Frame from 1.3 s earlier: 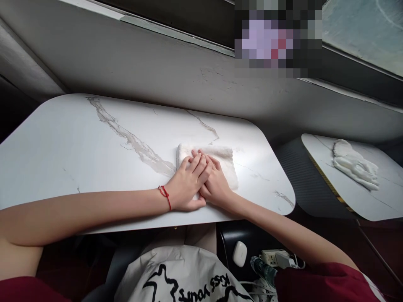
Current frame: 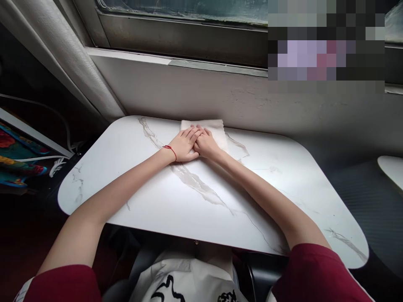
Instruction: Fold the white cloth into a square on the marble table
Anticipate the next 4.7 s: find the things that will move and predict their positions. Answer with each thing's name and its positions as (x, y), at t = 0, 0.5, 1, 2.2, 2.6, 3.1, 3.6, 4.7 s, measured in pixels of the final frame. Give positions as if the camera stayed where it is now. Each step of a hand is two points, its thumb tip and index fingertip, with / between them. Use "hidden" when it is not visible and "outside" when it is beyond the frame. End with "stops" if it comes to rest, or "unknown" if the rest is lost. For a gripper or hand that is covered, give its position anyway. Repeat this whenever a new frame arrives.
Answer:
folded white cloth: (203, 137) (198, 182) (187, 206) (145, 134) (149, 124) (130, 145) (112, 193) (169, 132)
left hand: (197, 153)/(201, 132) (188, 182)/(193, 163) (174, 208)/(164, 180) (154, 138)/(151, 126) (159, 128)/(152, 116) (138, 151)/(135, 135) (113, 208)/(123, 178) (175, 139)/(173, 124)
right hand: (193, 139)/(188, 130) (187, 176)/(182, 173) (171, 204)/(164, 199) (160, 147)/(155, 136) (163, 139)/(161, 127) (146, 164)/(138, 152) (111, 229)/(115, 211) (172, 145)/(170, 130)

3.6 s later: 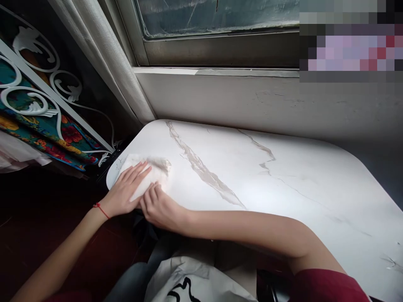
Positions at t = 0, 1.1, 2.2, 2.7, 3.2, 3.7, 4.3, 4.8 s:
folded white cloth: (144, 179) (192, 132) (191, 173) (187, 194) (198, 172) (219, 150) (234, 138) (233, 139)
left hand: (143, 191)/(152, 168) (197, 139)/(196, 125) (191, 186)/(200, 163) (189, 206)/(199, 179) (200, 179)/(199, 153) (222, 158)/(219, 135) (240, 145)/(236, 124) (238, 148)/(236, 129)
right hand: (142, 205)/(145, 193) (194, 144)/(193, 130) (196, 179)/(192, 171) (180, 199)/(176, 177) (198, 170)/(207, 149) (216, 144)/(229, 135) (244, 133)/(238, 130) (236, 143)/(230, 132)

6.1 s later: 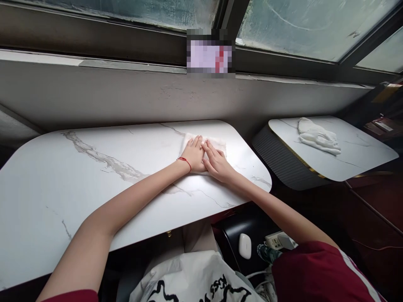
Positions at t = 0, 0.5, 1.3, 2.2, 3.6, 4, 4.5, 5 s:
folded white cloth: (205, 154) (196, 131) (203, 136) (256, 175) (211, 130) (214, 139) (213, 182) (194, 175)
left hand: (206, 162)/(205, 142) (201, 133)/(195, 123) (214, 141)/(202, 127) (250, 183)/(249, 168) (205, 135)/(204, 127) (204, 143)/(204, 138) (202, 186)/(203, 174) (185, 171)/(182, 161)
right hand: (203, 159)/(200, 144) (201, 131)/(193, 122) (207, 130)/(201, 130) (251, 173)/(247, 162) (203, 130)/(200, 121) (205, 137)/(202, 128) (205, 180)/(202, 158) (186, 179)/(179, 157)

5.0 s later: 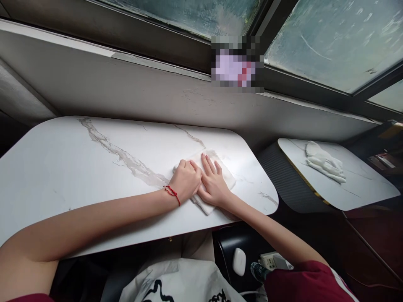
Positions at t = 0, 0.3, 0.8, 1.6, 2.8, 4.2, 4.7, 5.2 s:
folded white cloth: (205, 180) (187, 154) (167, 138) (160, 140) (94, 225) (80, 141) (66, 164) (48, 222)
left hand: (197, 175)/(194, 165) (174, 148)/(174, 142) (153, 132)/(149, 129) (154, 137)/(151, 132) (81, 218)/(74, 202) (71, 136)/(65, 130) (58, 158)/(46, 152) (46, 221)/(23, 197)
right hand: (196, 183)/(192, 160) (173, 156)/(173, 139) (151, 139)/(152, 124) (158, 138)/(155, 124) (91, 229)/(81, 198) (79, 141)/(76, 127) (66, 164)/(57, 145) (56, 229)/(42, 200)

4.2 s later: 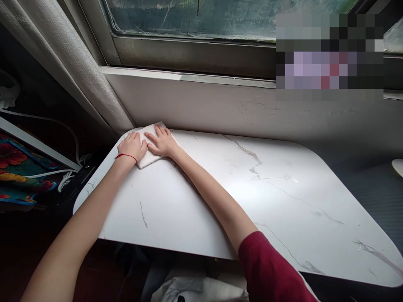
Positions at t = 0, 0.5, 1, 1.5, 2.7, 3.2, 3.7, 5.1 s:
folded white cloth: (147, 144) (139, 162) (129, 206) (177, 149) (187, 195) (188, 224) (196, 186) (246, 198)
left hand: (143, 140)/(139, 135) (136, 157)/(129, 152) (129, 205)/(118, 184) (176, 146)/(172, 136) (184, 177)/(188, 162) (182, 210)/(187, 185) (191, 176)/(193, 157) (246, 191)/(240, 169)
right hand: (147, 144)/(146, 133) (139, 162)/(136, 147) (134, 213)/(128, 188) (178, 153)/(179, 139) (185, 189)/(186, 177) (181, 233)/(176, 213) (191, 190)/(184, 173) (244, 210)/(234, 185)

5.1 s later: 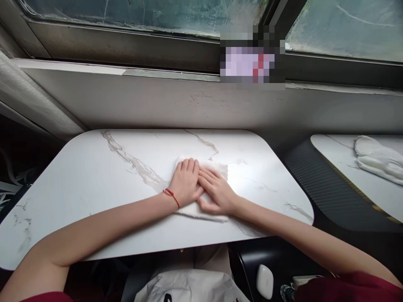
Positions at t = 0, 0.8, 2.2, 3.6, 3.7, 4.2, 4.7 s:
folded white cloth: (201, 190) (208, 157) (209, 145) (238, 197) (243, 203) (248, 203) (238, 153)
left hand: (202, 183)/(197, 163) (209, 151)/(205, 140) (208, 136)/(204, 132) (240, 184)/(238, 179) (245, 191)/(243, 186) (250, 204)/(251, 183) (240, 154)/(238, 140)
right hand: (199, 201)/(188, 179) (207, 162)/(200, 147) (210, 142)/(207, 143) (243, 199)/(227, 184) (247, 206)/(233, 188) (256, 207)/(240, 187) (243, 153)/(231, 146)

